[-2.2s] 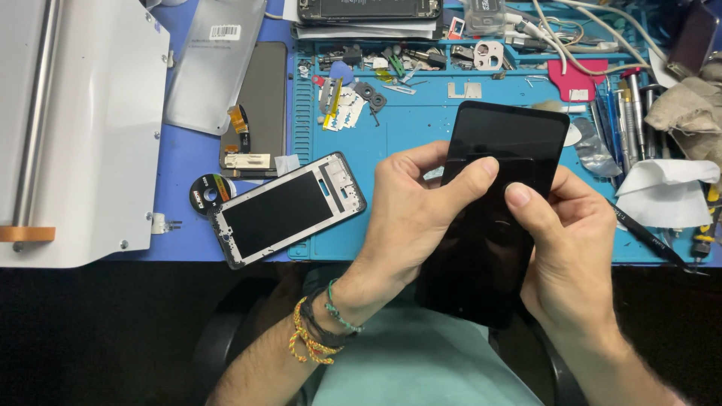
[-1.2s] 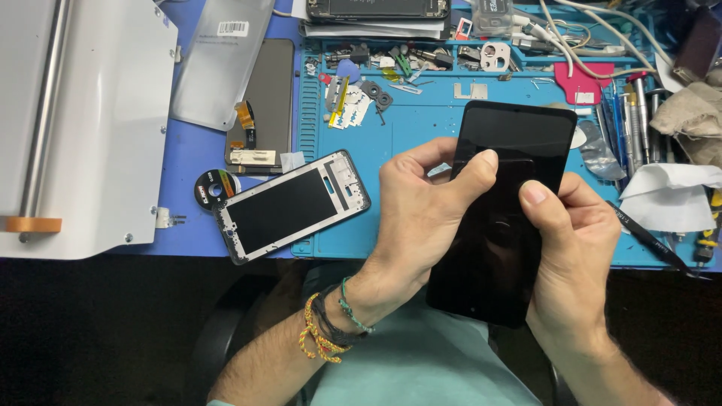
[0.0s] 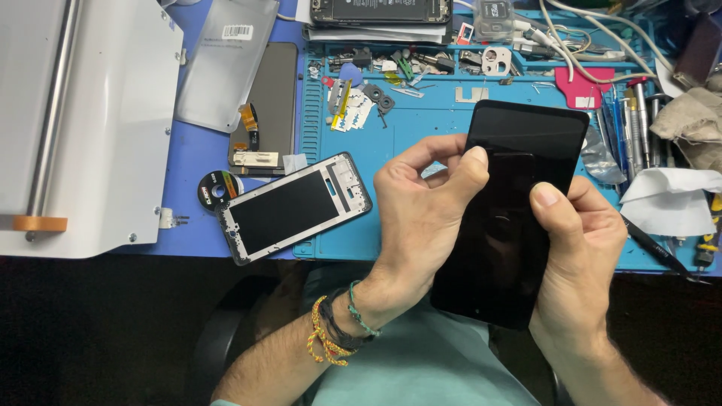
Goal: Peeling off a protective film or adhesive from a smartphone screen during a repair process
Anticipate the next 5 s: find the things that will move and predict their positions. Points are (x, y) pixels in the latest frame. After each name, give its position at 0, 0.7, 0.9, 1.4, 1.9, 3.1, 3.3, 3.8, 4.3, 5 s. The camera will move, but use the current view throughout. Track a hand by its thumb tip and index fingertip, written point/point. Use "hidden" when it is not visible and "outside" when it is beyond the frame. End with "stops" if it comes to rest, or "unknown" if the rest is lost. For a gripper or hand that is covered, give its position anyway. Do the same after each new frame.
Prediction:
black smartphone screen with flex cable: (509, 212) (508, 214) (512, 212) (522, 223) (512, 221) (502, 220) stops
left hand: (483, 152)/(481, 153) (470, 149)/(473, 149) (472, 146)/(474, 150) (476, 155)/(480, 160) (470, 153)/(474, 157) (460, 150)/(463, 152) stops
right hand: (541, 189)/(554, 225) (538, 191)/(550, 222) (543, 188)/(550, 216) (546, 192)/(523, 170) (543, 195)/(540, 209) (532, 194)/(539, 219) (533, 197)/(534, 212) (535, 196)/(531, 208) (535, 193)/(529, 201) (532, 195)/(528, 207)

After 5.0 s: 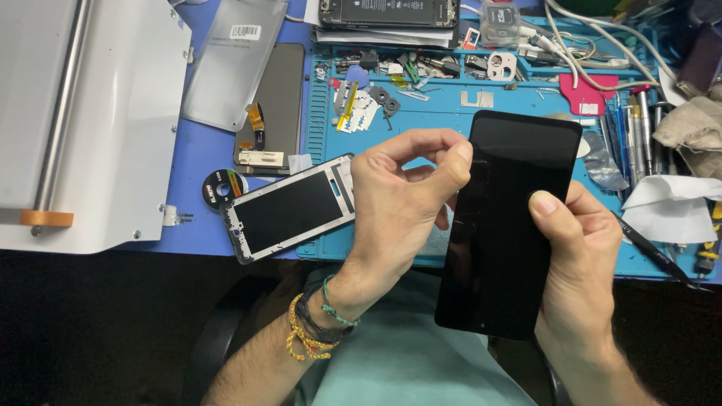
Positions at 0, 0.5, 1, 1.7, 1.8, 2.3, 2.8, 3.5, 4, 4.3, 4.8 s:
black smartphone screen with flex cable: (509, 223) (509, 225) (508, 228) (505, 228) (504, 228) (501, 227) (519, 220) (522, 217) (534, 232) stops
left hand: (469, 149)/(471, 153) (470, 152)/(472, 154) (475, 156)/(477, 157) (480, 161)/(477, 162) (481, 161)/(475, 165) (483, 161)/(470, 178) (516, 192)/(482, 224) (520, 187)/(474, 233) (528, 206)/(481, 245) (534, 214)/(491, 249) (535, 211)/(498, 248)
right hand: (539, 199)/(535, 211) (538, 200)/(542, 222) (539, 201)/(539, 221) (536, 201)/(537, 219) (535, 200)/(533, 214) (530, 200)/(532, 215) (548, 184)/(541, 192) (539, 187)/(516, 184) (522, 179)/(517, 189) (526, 178)/(523, 179) (531, 174)/(530, 184)

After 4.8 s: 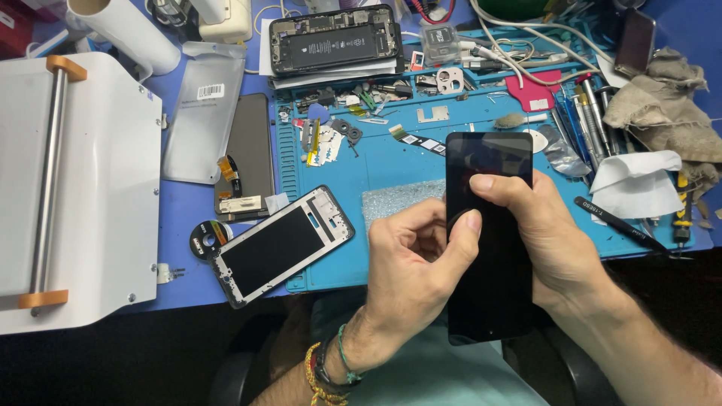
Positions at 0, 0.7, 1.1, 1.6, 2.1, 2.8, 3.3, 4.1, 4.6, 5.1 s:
black smartphone screen with flex cable: (491, 237) (487, 236) (485, 237) (484, 235) (486, 237) (483, 234) (478, 233) (472, 233) (468, 231) (464, 231)
left hand: (478, 218)/(453, 257) (470, 216)/(449, 256) (467, 216)/(453, 254) (463, 214)/(452, 252) (462, 216)/(455, 249) (458, 213)/(449, 247) (453, 213)/(447, 247) (447, 212)/(438, 247) (442, 204)/(428, 236) (461, 214)/(466, 216)
right hand: (475, 182)/(479, 190) (478, 177)/(487, 194) (482, 178)/(494, 196) (496, 174)/(494, 192) (503, 172)/(511, 196) (502, 170)/(480, 170) (504, 169)/(484, 168) (502, 170)/(489, 170) (504, 186)/(505, 184) (520, 185)/(508, 181)

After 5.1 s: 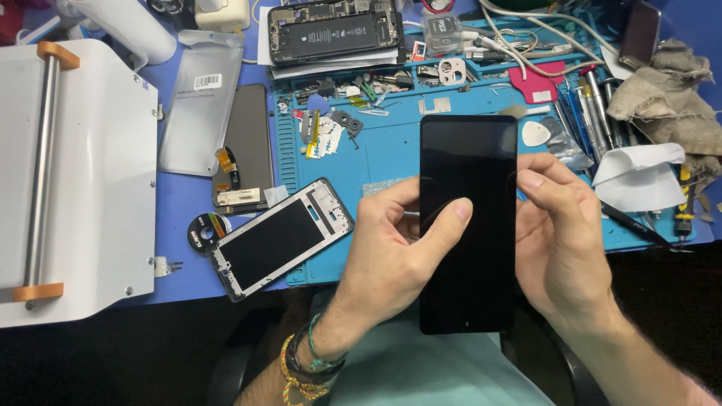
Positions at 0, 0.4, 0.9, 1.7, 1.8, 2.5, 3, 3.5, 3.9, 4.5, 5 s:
black smartphone screen with flex cable: (468, 223) (471, 226) (478, 229) (479, 230) (480, 230) (481, 232) (479, 232) (475, 232) (476, 235) stops
left hand: (466, 205)/(471, 207) (471, 211)/(482, 199) (479, 215)/(486, 200) (477, 214)/(485, 204) (477, 215)/(486, 202) (478, 217)/(483, 215) (476, 216)/(470, 238) (476, 213)/(478, 221) (475, 218)/(482, 221) stops
right hand: (525, 176)/(512, 172) (510, 175)/(505, 169) (514, 173)/(504, 169) (521, 168)/(515, 169) (520, 169)/(519, 170) (527, 166)/(526, 167) (526, 168)/(527, 169) (522, 171)/(523, 166) (524, 170)/(520, 168) (525, 168)/(521, 171) (526, 170)/(517, 165)

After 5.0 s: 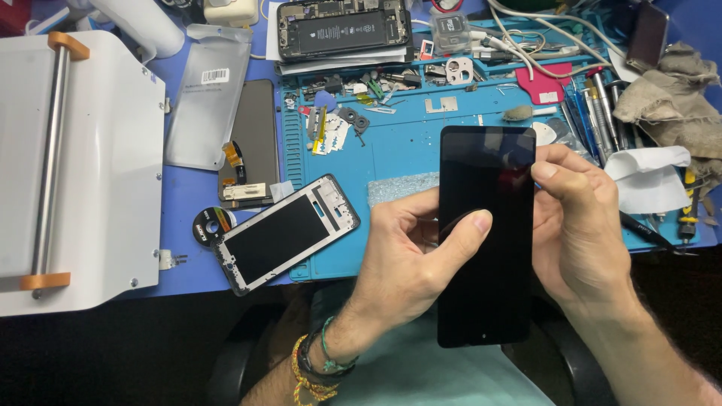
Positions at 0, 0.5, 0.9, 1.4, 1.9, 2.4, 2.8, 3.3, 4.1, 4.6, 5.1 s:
black smartphone screen with flex cable: (486, 235) (490, 237) (490, 236) (490, 235) (496, 237) (498, 239) (498, 237) (482, 227) (474, 223) stops
left hand: (488, 218)/(490, 223) (491, 218)/(496, 222) (492, 218)/(493, 226) (489, 218)/(487, 232) (497, 221)/(501, 228) (499, 225)/(503, 225) (499, 223)/(492, 241) (482, 206)/(486, 206) (472, 171)/(476, 187) (469, 173)/(475, 177) (467, 171)/(475, 173)
right hand: (535, 169)/(526, 164) (539, 167)/(537, 167) (534, 169)/(526, 164) (522, 173)/(511, 165) (518, 174)/(498, 160) (513, 175)/(496, 167) (506, 175)/(502, 183) (511, 189)/(509, 188) (504, 200)/(529, 213) (498, 201)/(518, 215) (500, 203)/(517, 215)

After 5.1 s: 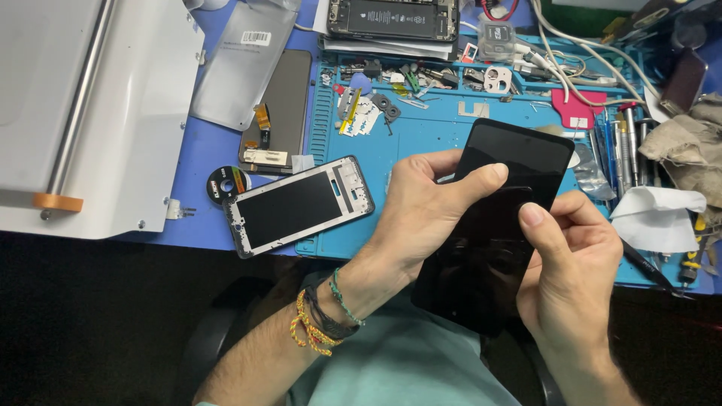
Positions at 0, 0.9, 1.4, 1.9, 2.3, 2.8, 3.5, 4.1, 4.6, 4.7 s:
black smartphone screen with flex cable: (493, 226) (511, 219) (518, 231) (522, 233) (520, 230) (525, 233) (528, 235) (531, 234) (527, 228) (519, 226)
left hand: (504, 170)/(509, 175) (507, 180)/(490, 208) (515, 221)/(483, 250) (518, 225)/(481, 254) (515, 224)/(462, 252) (520, 228)/(508, 240) (524, 230)/(495, 254) (523, 231)/(488, 257) (521, 227)/(485, 254) (515, 217)/(508, 229)
right hand: (528, 209)/(541, 224) (552, 200)/(571, 211) (540, 181)/(530, 176) (538, 176)/(531, 184) (530, 174)/(518, 177) (536, 179)/(523, 176) (533, 176)/(530, 178) (535, 174)/(523, 177) (526, 168)/(521, 170) (527, 177)/(508, 164)

